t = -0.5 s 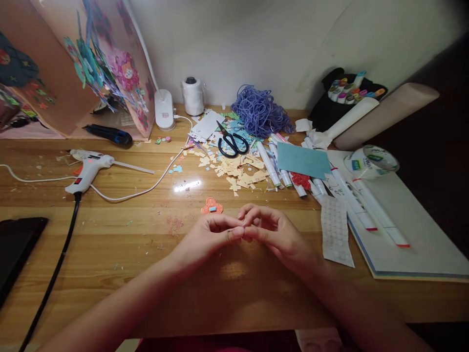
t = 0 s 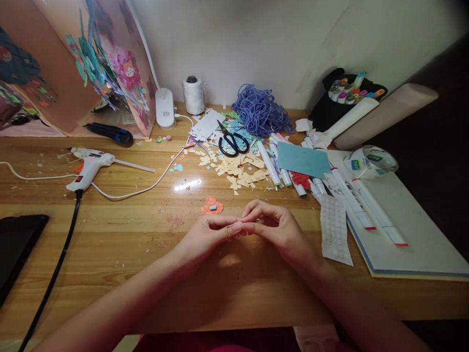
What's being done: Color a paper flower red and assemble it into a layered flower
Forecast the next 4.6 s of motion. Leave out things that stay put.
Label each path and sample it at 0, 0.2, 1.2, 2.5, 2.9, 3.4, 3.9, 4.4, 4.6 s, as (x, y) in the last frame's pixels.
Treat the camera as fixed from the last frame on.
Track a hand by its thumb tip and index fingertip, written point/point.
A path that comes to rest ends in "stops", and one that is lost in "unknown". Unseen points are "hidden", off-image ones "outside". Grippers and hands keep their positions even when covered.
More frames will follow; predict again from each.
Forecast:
small purple paper circle: (240, 222) (241, 220) (245, 227) (248, 230) (249, 232) (248, 232) (249, 234) (247, 232) (247, 231)
left hand: (245, 225)/(250, 230) (243, 222)/(246, 230) (245, 224)/(245, 244) (248, 232)/(249, 245) (249, 231)/(249, 249) (249, 230)/(250, 246) stops
right hand: (243, 226)/(245, 228) (243, 219)/(243, 223) (249, 228)/(248, 226) (254, 230)/(249, 233) (255, 230)/(252, 235) (257, 234)/(250, 233) (259, 236)/(248, 239) (257, 234)/(248, 234) (256, 233)/(248, 233)

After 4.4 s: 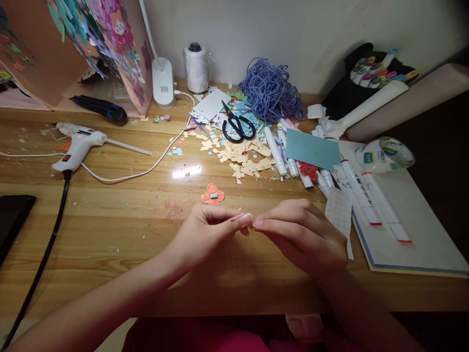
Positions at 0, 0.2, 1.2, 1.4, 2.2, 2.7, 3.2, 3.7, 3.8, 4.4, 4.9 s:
small purple paper circle: (252, 223) (252, 222) (247, 221) (248, 224) (265, 218) (265, 189) (227, 195) (215, 195) stops
left hand: (254, 218)/(250, 237) (253, 217)/(251, 237) (252, 224)/(245, 239) (252, 224)/(246, 241) (247, 211)/(244, 227) (208, 183)/(210, 182) (213, 197)/(218, 196) (209, 194)/(217, 193) (210, 195)/(217, 194) (213, 196)/(218, 200) (210, 199)/(209, 196)
right hand: (262, 226)/(254, 226) (262, 225)/(255, 225) (257, 226)/(248, 226) (259, 231)/(247, 231) (271, 210)/(270, 216) (268, 186)/(267, 186) (232, 201)/(227, 196) (219, 197)/(216, 196) (219, 197)/(217, 197) (221, 197)/(218, 197) (212, 199)/(210, 191)

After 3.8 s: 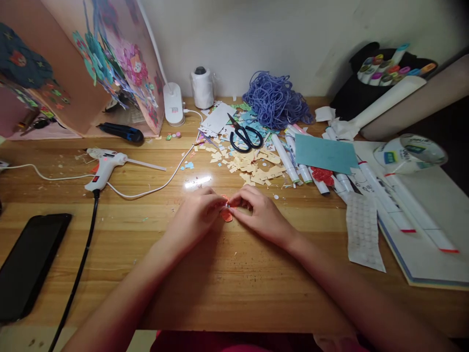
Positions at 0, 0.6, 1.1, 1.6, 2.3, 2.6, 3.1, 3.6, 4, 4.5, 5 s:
left hand: (223, 206)/(230, 205) (226, 208)/(232, 211) (223, 210)/(223, 207) (223, 211)/(221, 208) (224, 210)/(221, 208) (224, 210)/(221, 208) (224, 210)/(222, 208) (223, 211)/(223, 208) (221, 211)/(223, 207) (222, 210)/(223, 206) (227, 201)/(225, 195)
right hand: (232, 208)/(230, 208) (234, 207)/(232, 208) (226, 210)/(223, 202) (228, 210)/(223, 207) (228, 209)/(224, 208) (228, 209)/(224, 207) (229, 210)/(223, 204) (235, 206)/(224, 203) (239, 215)/(228, 205) (246, 217)/(248, 223) (377, 192)/(378, 186)

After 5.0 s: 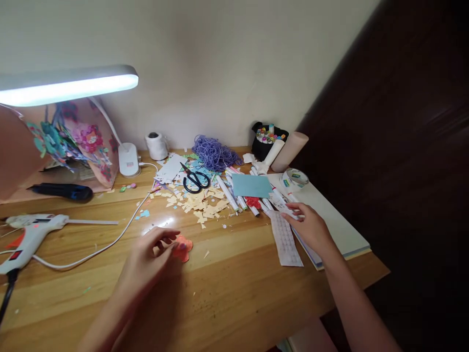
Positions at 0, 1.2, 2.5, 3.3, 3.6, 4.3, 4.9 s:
translucent adhesive dot sheet: (285, 240) (229, 264) (224, 281) (275, 218) (275, 237) stops
left hand: (182, 242)/(181, 237) (221, 272)/(221, 283) (221, 270)/(227, 282) (278, 237)/(276, 228) (213, 250)/(207, 232) (184, 252)/(182, 252) (184, 253)/(183, 253)
right hand: (283, 211)/(284, 205) (227, 249)/(224, 244) (222, 266)/(218, 269) (277, 224)/(275, 222) (247, 226)/(244, 224) (187, 246)/(180, 247) (188, 249)/(182, 248)

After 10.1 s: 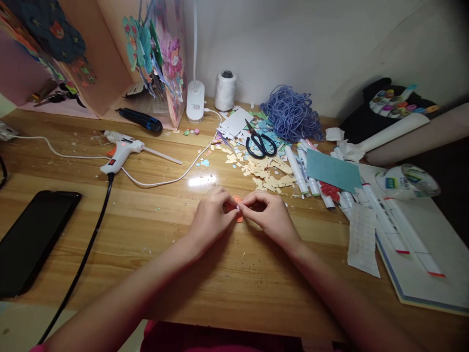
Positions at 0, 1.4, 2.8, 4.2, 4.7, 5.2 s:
right hand: (238, 206)/(240, 210) (239, 207)/(240, 209) (239, 207)/(240, 209) (242, 208)/(239, 206) (243, 206)/(243, 204) (267, 190)/(263, 188)

